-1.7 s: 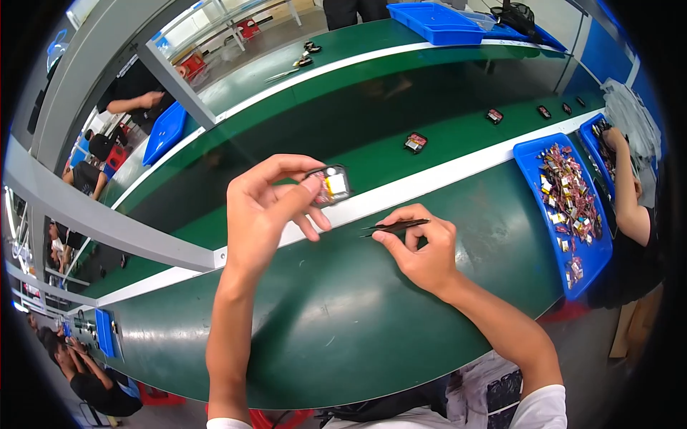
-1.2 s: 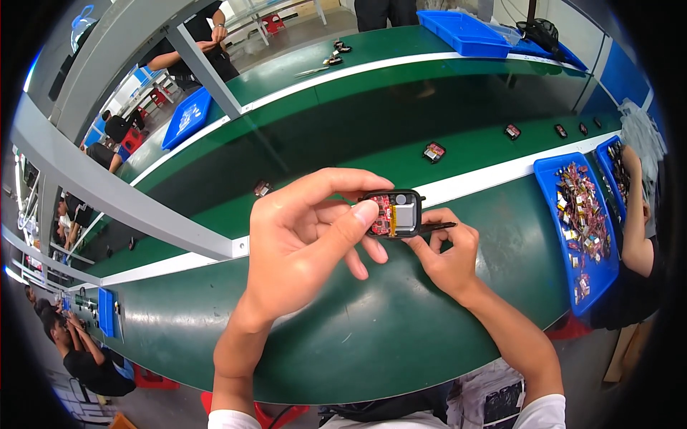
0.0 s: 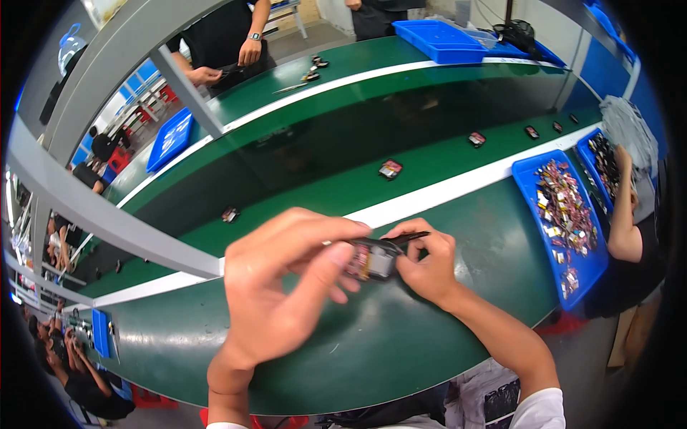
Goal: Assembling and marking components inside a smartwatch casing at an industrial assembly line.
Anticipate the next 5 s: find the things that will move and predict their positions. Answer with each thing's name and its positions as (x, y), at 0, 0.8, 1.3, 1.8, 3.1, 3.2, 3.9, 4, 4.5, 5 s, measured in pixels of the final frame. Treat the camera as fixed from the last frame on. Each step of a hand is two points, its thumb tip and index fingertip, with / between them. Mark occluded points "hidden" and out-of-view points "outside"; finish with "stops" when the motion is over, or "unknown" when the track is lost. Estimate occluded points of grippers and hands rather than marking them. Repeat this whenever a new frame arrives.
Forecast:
black tweezers: (407, 238) (392, 241) (387, 241) (412, 235) hidden hidden (389, 238) (387, 237) (383, 239) (390, 235)
open black smartwatch casing: (368, 260) (267, 213) stops
open black smartwatch casing: (390, 169) (390, 169) (376, 175) (430, 224) (439, 268) (439, 269) (320, 179) (305, 183) stops
open black smartwatch casing: (476, 138) (476, 138) (476, 138) (476, 138) (476, 138) (476, 138) (476, 138) (476, 138) (432, 158) (498, 190)
left hand: (342, 245)/(356, 227) (341, 161)/(339, 161) (349, 166)/(342, 169) (396, 228)/(396, 199) (410, 270)/(423, 231) (409, 270)/(422, 231) (293, 169)/(294, 166) (290, 160)/(288, 155) (405, 150)/(387, 152) (414, 185)/(407, 178)
right hand: (385, 245)/(394, 237) (379, 249)/(389, 240) (372, 248)/(381, 237) (381, 246)/(389, 235) (377, 248)/(385, 236) (377, 248)/(385, 236) (373, 245)/(382, 234) (369, 245)/(379, 234) (372, 246)/(382, 235) (376, 243)/(387, 236)

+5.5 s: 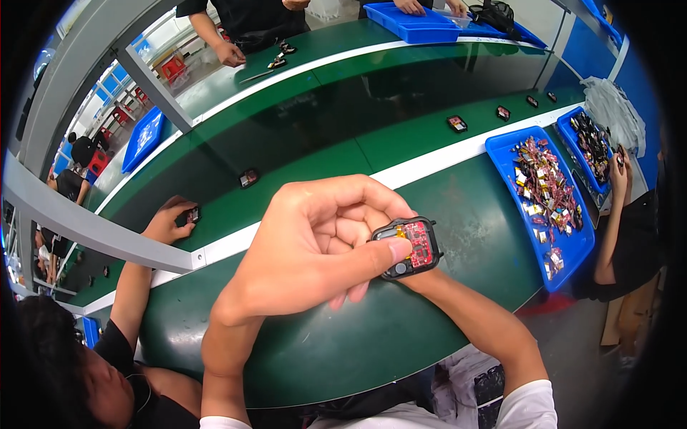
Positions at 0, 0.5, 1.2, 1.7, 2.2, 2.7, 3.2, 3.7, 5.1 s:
black tweezers: hidden hidden (381, 230) (372, 212) (377, 211) (365, 216) (352, 220) (348, 223) (369, 211)
open black smartwatch casing: (406, 248) (396, 251) (376, 185) (363, 172) (369, 177) (354, 170) (288, 166) (232, 191) (232, 191)
open black smartwatch casing: (456, 124) (456, 124) (456, 124) (456, 124) (456, 124) (456, 124) (456, 124) (456, 124) (373, 177)
left hand: (396, 245)/(399, 221) (389, 250)/(396, 226) (373, 201)/(378, 145) (361, 179)/(370, 140) (356, 183)/(369, 151) (343, 177)/(353, 148) (280, 161)/(283, 158) (364, 128)/(363, 128) (351, 171)/(360, 151)
right hand: (342, 229)/(352, 223) (344, 229)/(352, 222) (345, 226)/(354, 215) (347, 225)/(356, 212) (350, 226)/(357, 212) (346, 226)/(354, 213) (338, 228)/(346, 217) (334, 230)/(343, 217) (344, 227)/(354, 209)

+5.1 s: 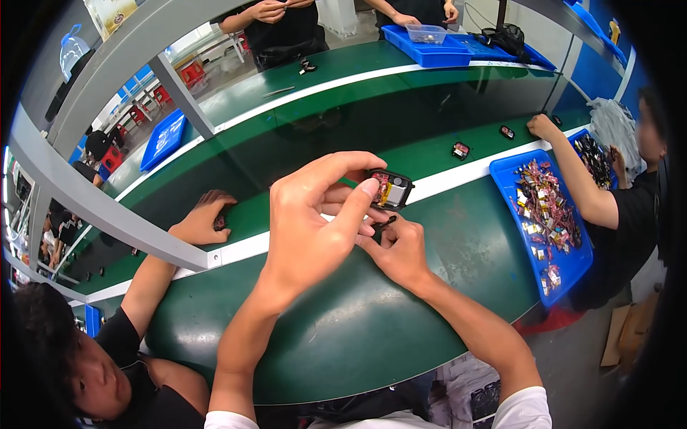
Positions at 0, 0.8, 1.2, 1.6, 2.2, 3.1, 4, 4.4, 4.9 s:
black tweezers: (382, 224) (382, 224) (384, 225) (372, 228) (361, 233) (376, 237) (390, 230) (393, 230) (403, 230)
open black smartwatch casing: (389, 190) (392, 188) (390, 189) (324, 194) (295, 189) stops
left hand: (371, 183)/(379, 166) (367, 183)/(379, 159) (368, 185)/(379, 164) (321, 186)/(322, 183) (360, 193)/(355, 198) (460, 329)/(454, 322) (465, 317)/(459, 310) (475, 315)/(470, 309) (489, 344)/(479, 336)
right hand: (358, 237)/(368, 221) (357, 237)/(369, 226) (359, 238)/(369, 227) (356, 238)/(366, 227) (348, 242)/(357, 231) (374, 238)/(376, 237) (386, 229)/(381, 228) (387, 231)/(382, 228) (391, 234)/(389, 229)

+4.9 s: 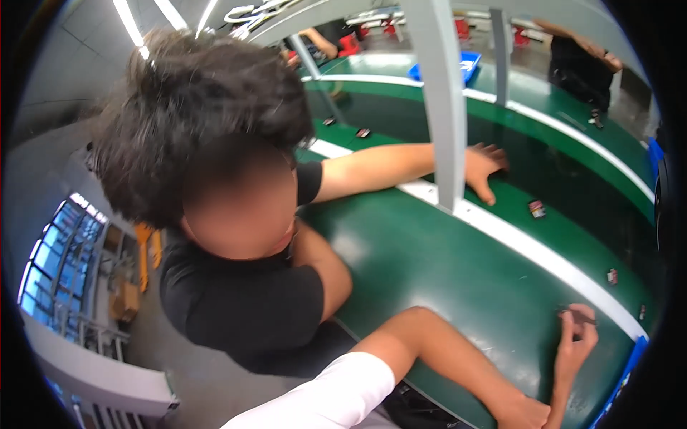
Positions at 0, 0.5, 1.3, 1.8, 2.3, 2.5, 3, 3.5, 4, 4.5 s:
black tweezers: (576, 315) (583, 312) (566, 298) (572, 303) (579, 291) (581, 295) (581, 307) (584, 326) (575, 325) (576, 323)
left hand: outside outside outside/(505, 426) outside/(508, 425) outside/(504, 421) outside/(504, 420) outside/(504, 420) outside (521, 425)/(529, 417) (522, 424)/(535, 417)
right hand: (569, 311)/(570, 305) (572, 308)/(572, 303) (557, 302)/(558, 313) (572, 304)/(571, 323) (574, 304)/(575, 306) (574, 305)/(574, 306) (577, 309)/(578, 310) (573, 314)/(567, 320) (571, 324)/(570, 321) (572, 318)/(572, 316)

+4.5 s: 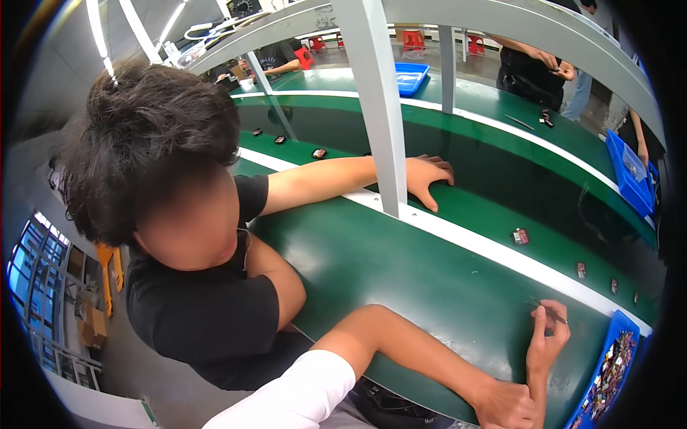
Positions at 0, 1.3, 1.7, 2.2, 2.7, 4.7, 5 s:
left hand: (508, 415)/(520, 407) outside/(504, 423) outside/(504, 428) outside/(506, 426) outside/(508, 424) (634, 275)/(626, 268) unknown

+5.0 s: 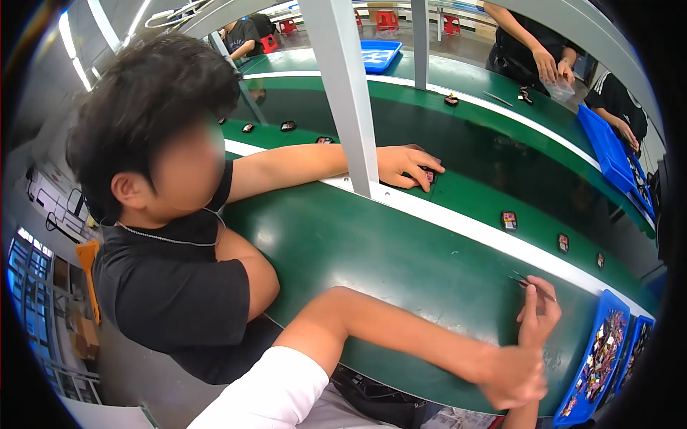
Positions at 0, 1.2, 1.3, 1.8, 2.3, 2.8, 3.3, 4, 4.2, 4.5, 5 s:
right hand: (532, 285)/(530, 279) (529, 288)/(528, 284) (528, 289)/(527, 285) (526, 292)/(525, 295) (524, 293)/(526, 296) (532, 292)/(528, 295) (533, 291)/(529, 292) stops

